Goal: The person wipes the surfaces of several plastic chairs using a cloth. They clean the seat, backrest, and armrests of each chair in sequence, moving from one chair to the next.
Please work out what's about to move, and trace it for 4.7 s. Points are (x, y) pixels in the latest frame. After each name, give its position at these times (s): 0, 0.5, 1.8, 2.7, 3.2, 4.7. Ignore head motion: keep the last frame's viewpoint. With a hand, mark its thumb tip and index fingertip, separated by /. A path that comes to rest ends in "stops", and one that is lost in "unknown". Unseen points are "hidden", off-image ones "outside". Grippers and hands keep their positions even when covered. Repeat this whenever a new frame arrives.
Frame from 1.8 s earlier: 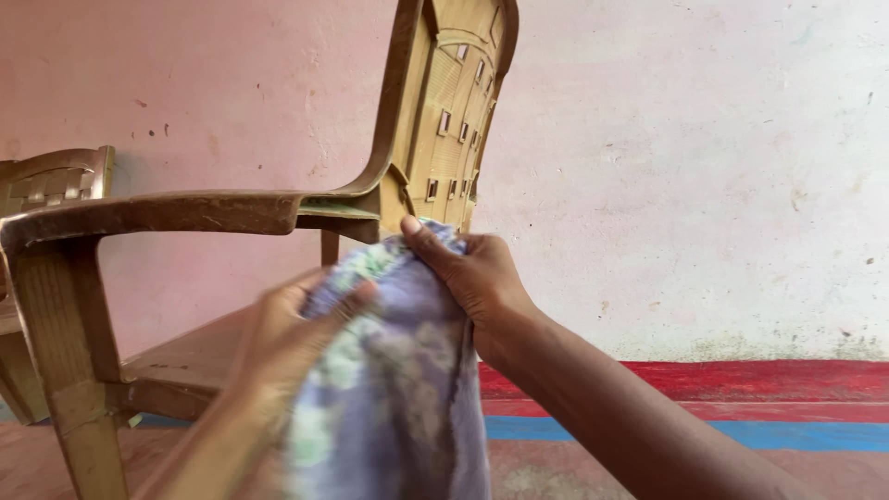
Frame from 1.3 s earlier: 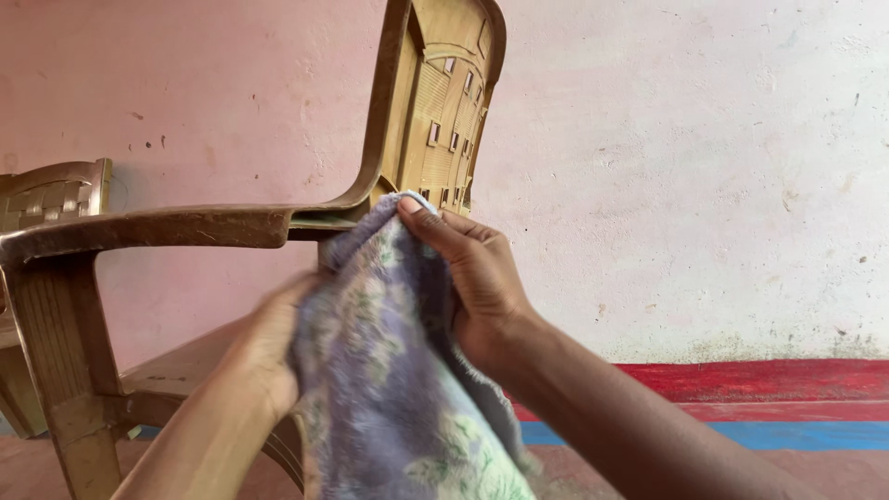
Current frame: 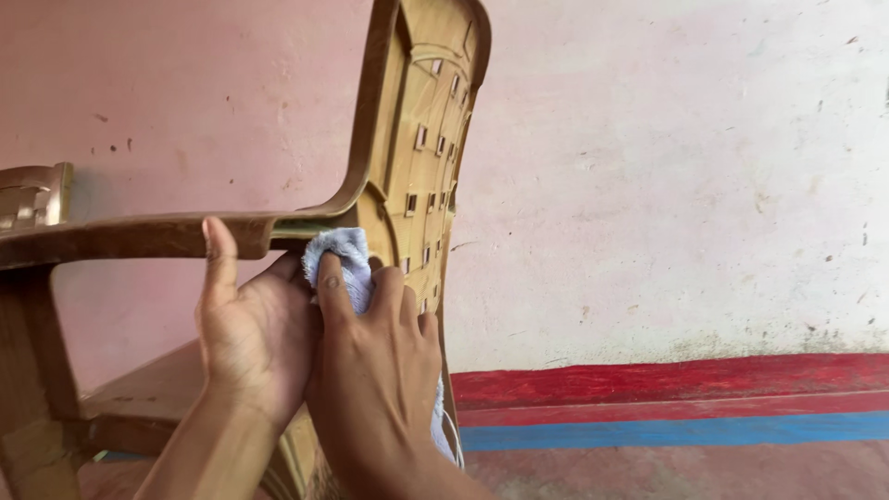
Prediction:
purple floral cloth: (343, 264) (325, 263) (325, 441) (374, 339) (302, 249) (299, 244)
brown plastic armchair: (292, 285) (311, 289) (292, 291) (289, 286) (292, 292) (283, 294)
left hand: (198, 224)/(335, 226) (217, 220)/(341, 238) (215, 230)/(319, 242) (194, 234)/(301, 252) (211, 237)/(309, 246) (173, 234)/(282, 236)
right hand: (338, 333)/(340, 255) (327, 315)/(307, 251) (300, 293)/(311, 288) (383, 357)/(357, 299) (301, 332)/(296, 235) (342, 302)/(283, 232)

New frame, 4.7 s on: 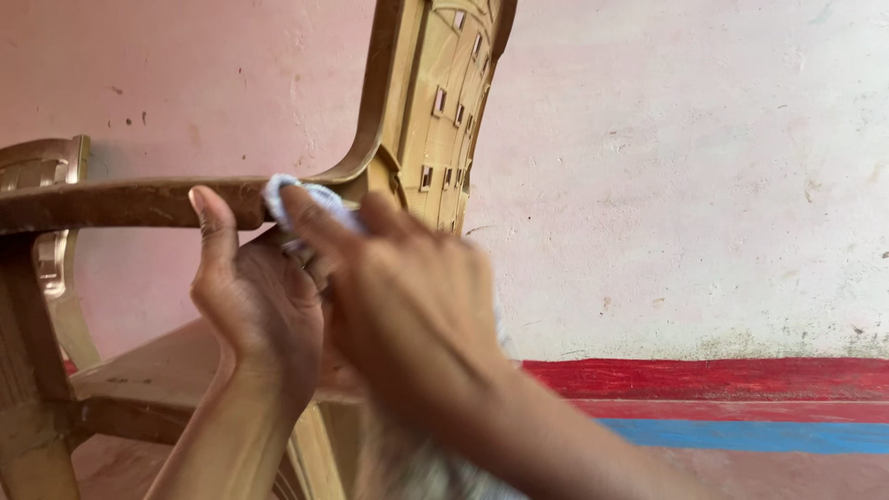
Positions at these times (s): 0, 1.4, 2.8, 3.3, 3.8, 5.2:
purple floral cloth: (317, 211) (369, 448) (271, 102) (283, 177) (349, 36) (527, 69)
brown plastic armchair: (299, 264) (329, 262) (363, 160) (361, 178) (375, 248) (345, 105)
left hand: (184, 195)/(297, 204) (384, 275)/(372, 254) outside outside/(133, 21) (300, 189)/(204, 151) outside
right hand: (361, 276)/(300, 198) (374, 395)/(385, 320) outside (309, 268)/(299, 249) (327, 166)/(295, 70) outside

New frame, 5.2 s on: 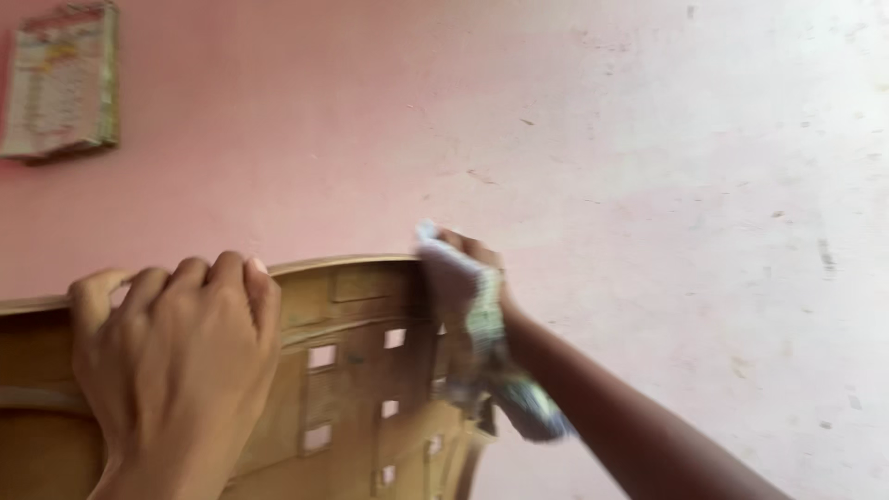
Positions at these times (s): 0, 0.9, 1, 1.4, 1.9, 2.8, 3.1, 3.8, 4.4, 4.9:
purple floral cloth: (475, 326) (492, 321) (502, 308) (486, 382) (383, 348) outside outside outside outside outside
brown plastic armchair: (292, 417) (349, 380) (350, 378) (322, 408) (268, 451) outside outside outside outside outside
left hand: (256, 277)/(236, 298) (455, 279)/(438, 258) (461, 281)/(436, 261) (476, 329)/(458, 263) (281, 377)/(243, 289) outside outside outside outside outside
right hand: (423, 238)/(417, 236) (462, 249)/(462, 234) (479, 258)/(482, 242) (464, 335)/(476, 316) (297, 374)/(323, 329) outside outside outside outside outside

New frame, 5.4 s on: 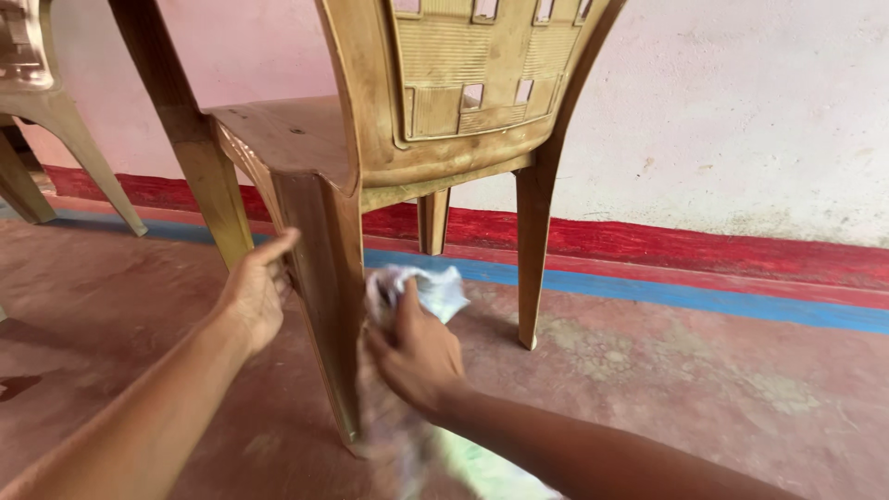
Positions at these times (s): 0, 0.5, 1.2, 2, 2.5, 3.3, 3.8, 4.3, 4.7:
purple floral cloth: (403, 347) (352, 382) (454, 338) (372, 208) (388, 203) (279, 183) (170, 176) (296, 57) (296, 114)
brown plastic armchair: (368, 132) (355, 143) (326, 143) (260, 129) (260, 126) (226, 108) (254, 101) (258, 109) (265, 127)
left hand: (295, 231)/(294, 234) (266, 213)/(286, 221) (333, 216)/(342, 230) (136, 152)/(183, 189) (183, 173)/(222, 191) (154, 176)/(170, 211) (164, 149)/(157, 112) (213, 97)/(230, 104) (224, 107)/(231, 108)
right hand: (367, 325)/(397, 292) (363, 275)/(376, 232) (448, 230)/(462, 209) (324, 245)/(323, 137) (342, 212)/(315, 144) (270, 100)/(267, 35) (74, 36)/outside outside (288, 19)/outside

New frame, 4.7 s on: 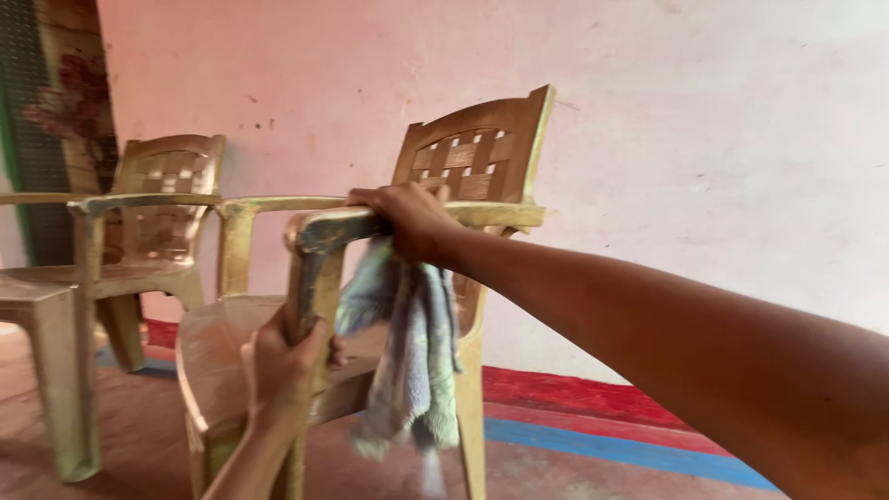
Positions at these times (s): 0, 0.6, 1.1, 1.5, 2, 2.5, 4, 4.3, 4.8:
purple floral cloth: (406, 340) (418, 334) (410, 345) outside stops
brown plastic armchair: (354, 333) (253, 328) (242, 333) (240, 335) (253, 339) (260, 337) (198, 286) (214, 289) (216, 287)
left hand: (326, 321)/(330, 320) (307, 304)/(294, 306) (296, 301)/(284, 307) (286, 315)/(252, 310) (305, 390)/(249, 337) (164, 427)/(115, 409) (205, 360)/(130, 355) (263, 378)/(208, 340) (257, 385)/(210, 342)
right hand: (389, 242)/(353, 211) (343, 213)/(309, 182) (372, 218)/(338, 150) (362, 261)/(394, 187) (260, 349)/(197, 294) (279, 392)/(280, 372) (293, 295)/(237, 290) (325, 294)/(278, 276) (325, 300)/(300, 284)

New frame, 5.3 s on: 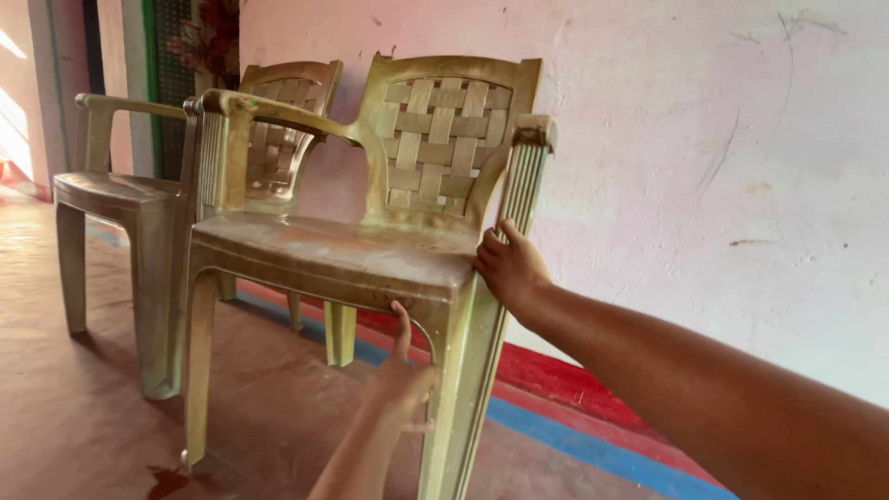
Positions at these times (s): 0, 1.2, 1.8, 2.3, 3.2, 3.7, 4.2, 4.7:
purple floral cloth: outside outside outside outside (649, 498) (595, 440) (662, 499) (778, 330)
brown plastic armchair: (368, 243) (449, 240) stops
left hand: (439, 368)/(392, 302) (439, 482)/(456, 381) outside outside (675, 413)/(655, 428) (673, 425)/(701, 412) (748, 386)/(762, 365) outside
right hand: (514, 284)/(480, 255) (516, 440)/(474, 378) outside outside (765, 456)/(734, 455) (751, 485)/(746, 448) (835, 484)/(866, 406) outside

